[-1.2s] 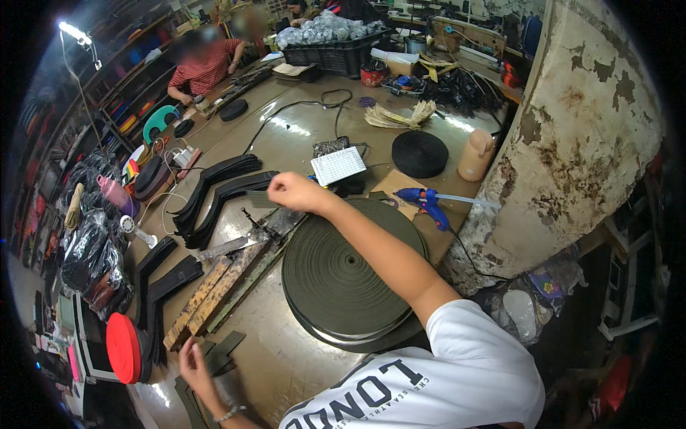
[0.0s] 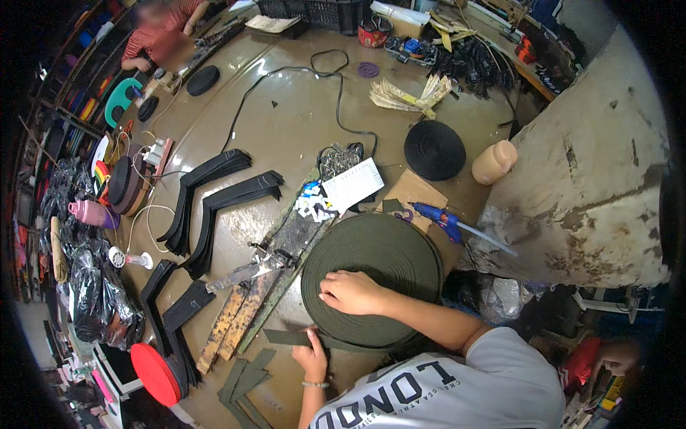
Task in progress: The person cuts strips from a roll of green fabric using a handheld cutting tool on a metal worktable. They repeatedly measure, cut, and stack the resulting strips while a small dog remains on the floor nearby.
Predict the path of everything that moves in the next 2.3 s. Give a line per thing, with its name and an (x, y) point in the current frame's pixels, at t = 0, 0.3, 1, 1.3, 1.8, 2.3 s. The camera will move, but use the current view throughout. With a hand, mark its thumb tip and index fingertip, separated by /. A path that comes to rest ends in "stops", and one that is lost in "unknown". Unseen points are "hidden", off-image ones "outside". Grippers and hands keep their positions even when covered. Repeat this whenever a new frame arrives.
large roll of green fabric webbing: (372, 277) (371, 278) (372, 305) (368, 306) (369, 301) (373, 293)
left hand: (310, 333)/(314, 330) (309, 330)/(298, 322) (305, 333)/(291, 333) (305, 335)/(287, 330) (310, 334)/(295, 332) (312, 326)/(298, 321)
right hand: (326, 298)/(331, 295) (360, 296)/(360, 288) (363, 271)/(361, 242) (392, 97)/(397, 110) (422, 126)/(421, 126) (380, 43)/(378, 43)

